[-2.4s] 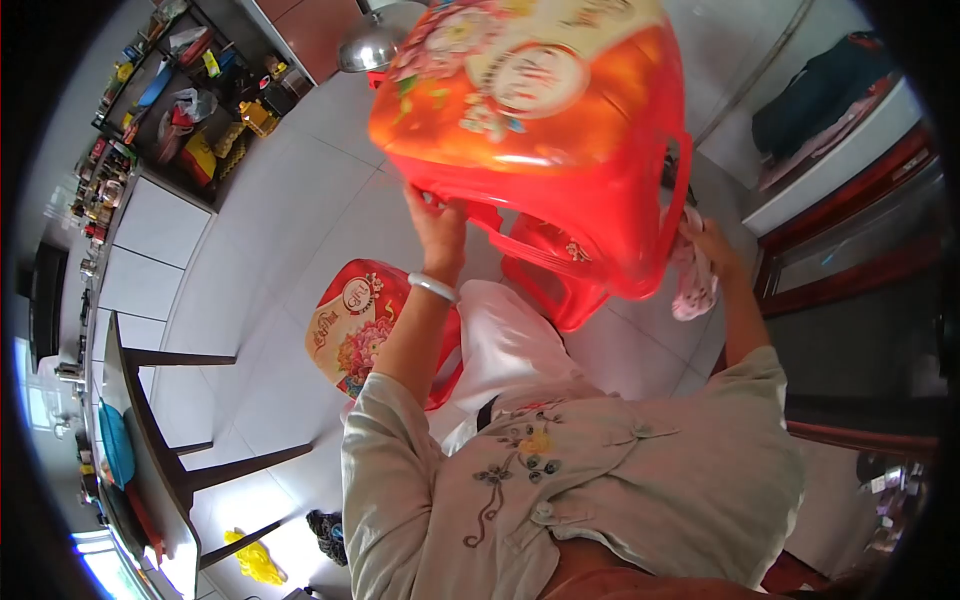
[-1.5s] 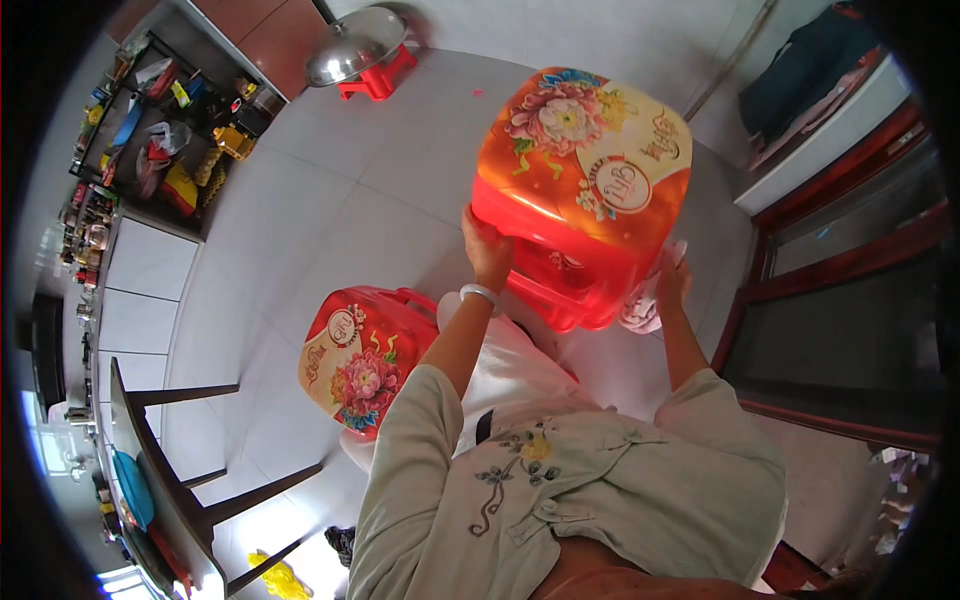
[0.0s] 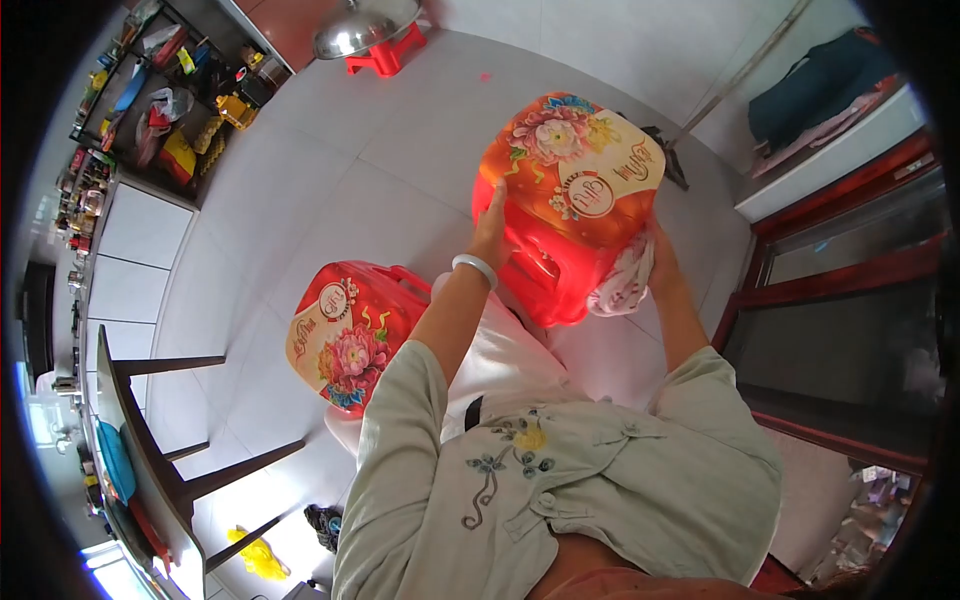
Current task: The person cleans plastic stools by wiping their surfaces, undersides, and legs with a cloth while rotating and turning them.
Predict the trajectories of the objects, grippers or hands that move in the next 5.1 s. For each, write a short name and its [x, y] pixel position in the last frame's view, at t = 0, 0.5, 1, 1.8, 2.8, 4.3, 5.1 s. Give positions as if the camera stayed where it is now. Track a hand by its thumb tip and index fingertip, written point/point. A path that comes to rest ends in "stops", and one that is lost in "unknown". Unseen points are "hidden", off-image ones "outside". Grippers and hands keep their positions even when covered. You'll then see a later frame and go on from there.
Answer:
red plastic stool with orange floral seat: [567, 202] [580, 186] [541, 218] stops
white cloth with pink print: [622, 282] [628, 277] [592, 312] [657, 162] [328, 322] [334, 386] [318, 362]
left hand: [506, 179]/[495, 191] [502, 161]/[534, 167] [455, 223]/[467, 224] [316, 383]/[312, 379] [324, 394]/[318, 391] [323, 400]/[322, 396] [316, 391]/[316, 395]
right hand: [652, 211]/[625, 205] [669, 209]/[649, 198] [609, 263]/[607, 260] [710, 135]/[715, 124] [329, 326]/[312, 316] [331, 404]/[317, 399] [289, 372]/[279, 366]

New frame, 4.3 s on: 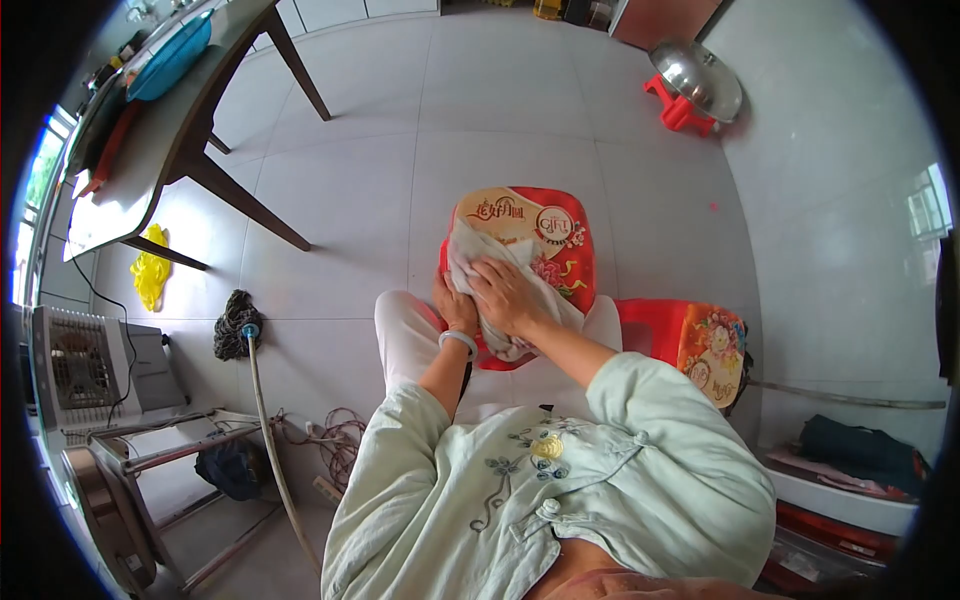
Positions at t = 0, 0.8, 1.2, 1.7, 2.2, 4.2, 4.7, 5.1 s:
red plastic stool with red floral seat: [518, 270] [520, 266] [516, 266] [512, 266] [514, 268] [647, 204] [597, 203] [579, 200]
white cloth with pink print: [502, 288] [498, 251] [545, 242] [557, 257] [553, 258] [774, 285] [659, 327] [642, 342]
right hand: [477, 295]/[472, 276] [461, 223]/[459, 207] [543, 187]/[550, 179] [557, 224]/[560, 213] [540, 244]/[541, 234] [756, 224]/[762, 209] [698, 240]/[697, 223] [671, 287]/[672, 262]

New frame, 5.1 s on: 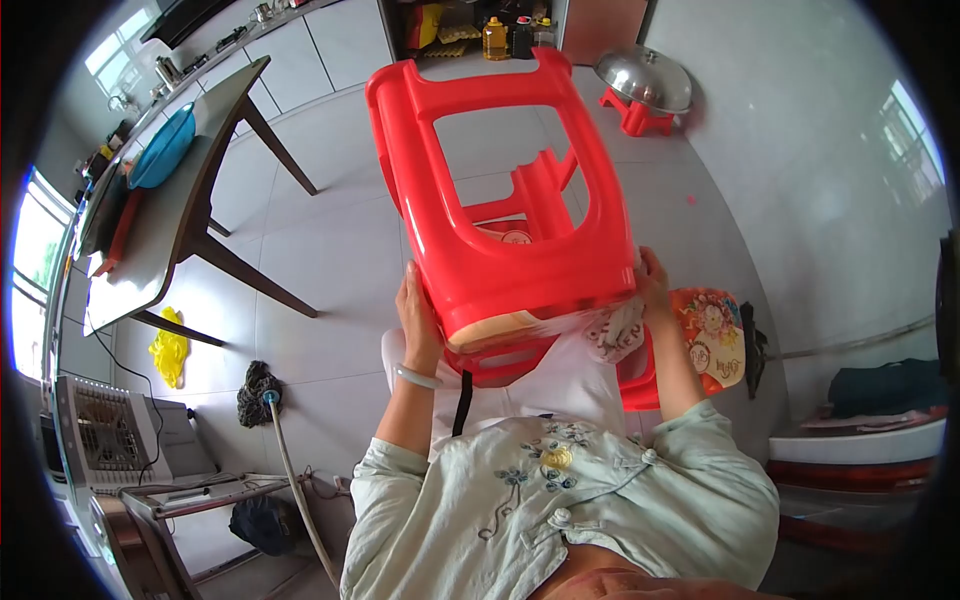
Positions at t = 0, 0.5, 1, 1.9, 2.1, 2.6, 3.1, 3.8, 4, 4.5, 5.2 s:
red plastic stool with red floral seat: [507, 210] [497, 207] [478, 213] [480, 199] [466, 192] [487, 206] [486, 205] [493, 198] [493, 198] [497, 199] [485, 197]
white cloth with pink print: [615, 330] [516, 152] [402, 184] [437, 299] [478, 310] [446, 150] [549, 83] [578, 169] [596, 233] [580, 197] [384, 152]
left hand: [403, 260]/[441, 267] [421, 260]/[458, 282] [414, 270]/[447, 299] [442, 303]/[448, 279] [410, 280]/[445, 297] [411, 271]/[448, 283] [401, 269]/[437, 269] [407, 267]/[433, 261] [406, 270]/[431, 264] [405, 263]/[431, 253] [412, 264]/[442, 259]
right hand: [629, 271]/[626, 248] [525, 178]/[525, 125] [361, 163]/[352, 157] [443, 354]/[405, 335] [515, 344]/[483, 336] [436, 124]/[411, 114] [566, 36]/[564, 23] [590, 155]/[601, 132] [611, 247]/[626, 207] [567, 158]/[556, 134] [393, 171]/[386, 174]

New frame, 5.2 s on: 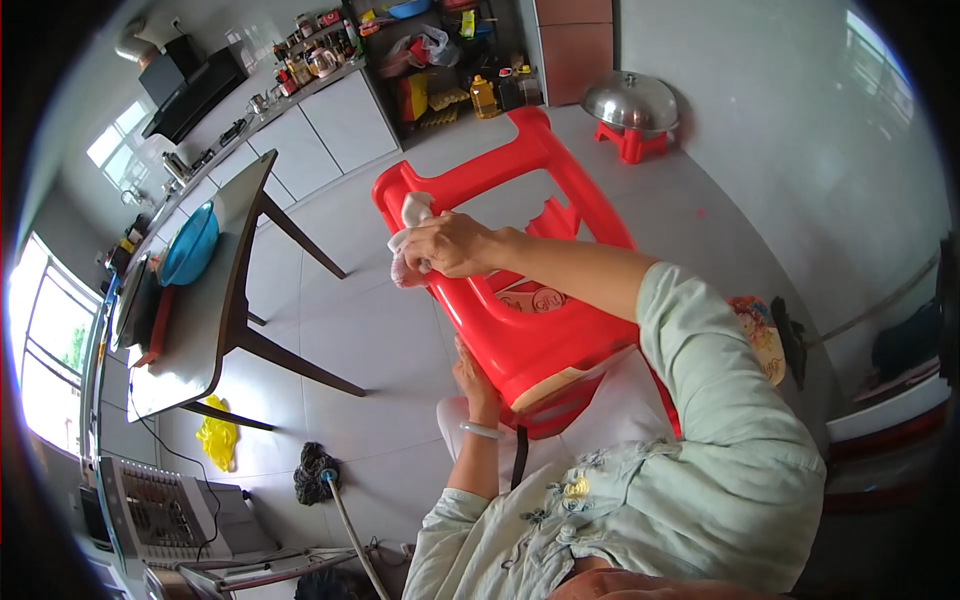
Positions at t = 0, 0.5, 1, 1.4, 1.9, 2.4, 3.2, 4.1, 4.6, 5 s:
red plastic stool with red floral seat: [510, 267] [514, 267] [522, 265] [522, 264] [511, 266] [548, 263] [530, 272] [515, 269] [528, 260] [528, 259]
white cloth with pink print: [411, 243] [572, 335] [605, 306] [642, 240] [666, 310] [593, 314] [546, 274] [446, 258] [476, 302] [561, 322]
left hand: [456, 341]/[482, 330] [460, 341]/[495, 339] [457, 339]/[482, 323] [457, 337]/[481, 323] [460, 376]/[463, 358] [466, 349]/[474, 344] [521, 323]/[504, 291] [523, 326]/[461, 309] [441, 312]/[421, 300] [512, 253]/[475, 224]
right hand: [422, 260]/[417, 263] [563, 418]/[552, 422] [607, 348]/[589, 345] [647, 257]/[642, 227] [641, 267]/[618, 240] [551, 309]/[540, 269] [516, 267]/[490, 231] [440, 297]/[425, 288] [490, 343]/[475, 337] [540, 400]/[529, 400]

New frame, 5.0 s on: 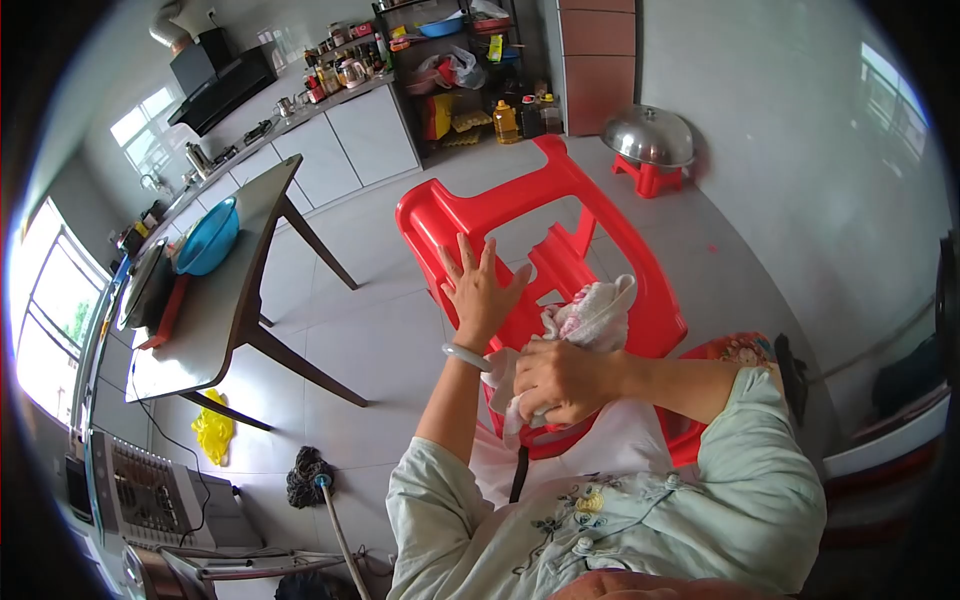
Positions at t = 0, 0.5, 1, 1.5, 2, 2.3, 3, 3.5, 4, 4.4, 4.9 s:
white cloth with pink print: [570, 342] [540, 180] [507, 196] [605, 179] [617, 234] [649, 290] [528, 365] [585, 353] [575, 251] [539, 220] [524, 213]
left hand: [528, 276]/[495, 245] [501, 279]/[491, 248] stops
right hand: [546, 414]/[535, 413] [556, 146]/[541, 139] [492, 216]/[484, 203] [591, 151]/[595, 144] [582, 195]/[577, 180] [625, 263]/[615, 242] [529, 420]/[518, 410] [616, 366]/[607, 373] [546, 205]/[523, 177] [538, 195]/[526, 190] [517, 215]/[502, 210]

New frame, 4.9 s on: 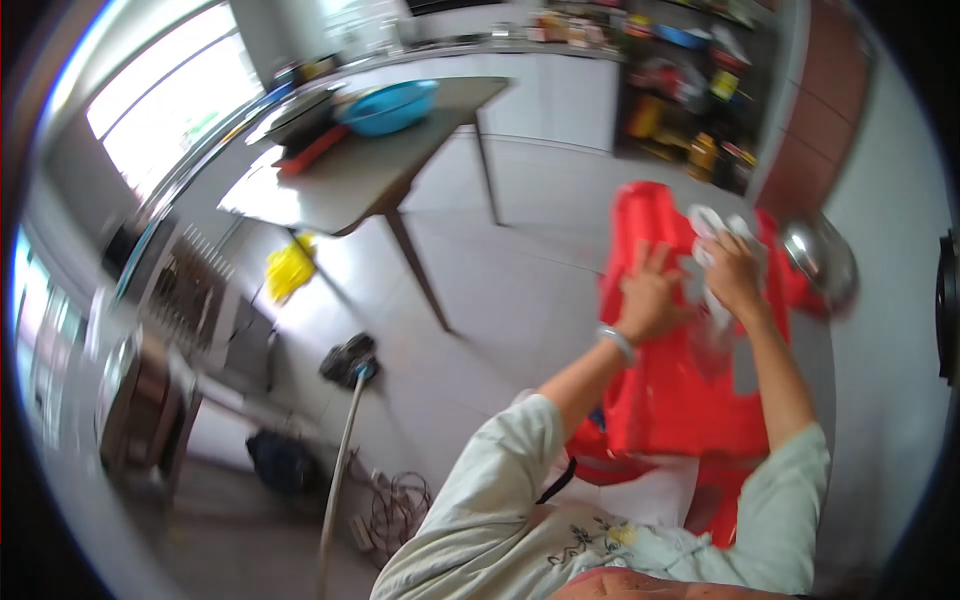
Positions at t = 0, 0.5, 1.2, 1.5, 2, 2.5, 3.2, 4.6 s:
red plastic stool with red floral seat: [698, 330] [676, 327] [682, 330] [691, 328] [695, 329] [701, 339] [692, 335] [715, 339]
white cloth with pink print: [723, 262] [648, 218] [743, 258] [778, 259] [772, 323] [741, 478] [747, 466] [736, 316]
left hand: [685, 313]/[686, 275] [685, 311]/[678, 270] [679, 309]/[653, 251] [679, 311]/[657, 253] [682, 309]/[663, 255] [680, 307]/[665, 255] [635, 307]/[621, 256] [643, 353]/[659, 364]
right hand: [716, 260]/[705, 247] [647, 222]/[633, 211] [761, 236]/[755, 218] [800, 222]/[803, 214] [783, 280]/[786, 265] [780, 426]/[776, 416] [762, 381]/[751, 378] [745, 243]/[746, 226]

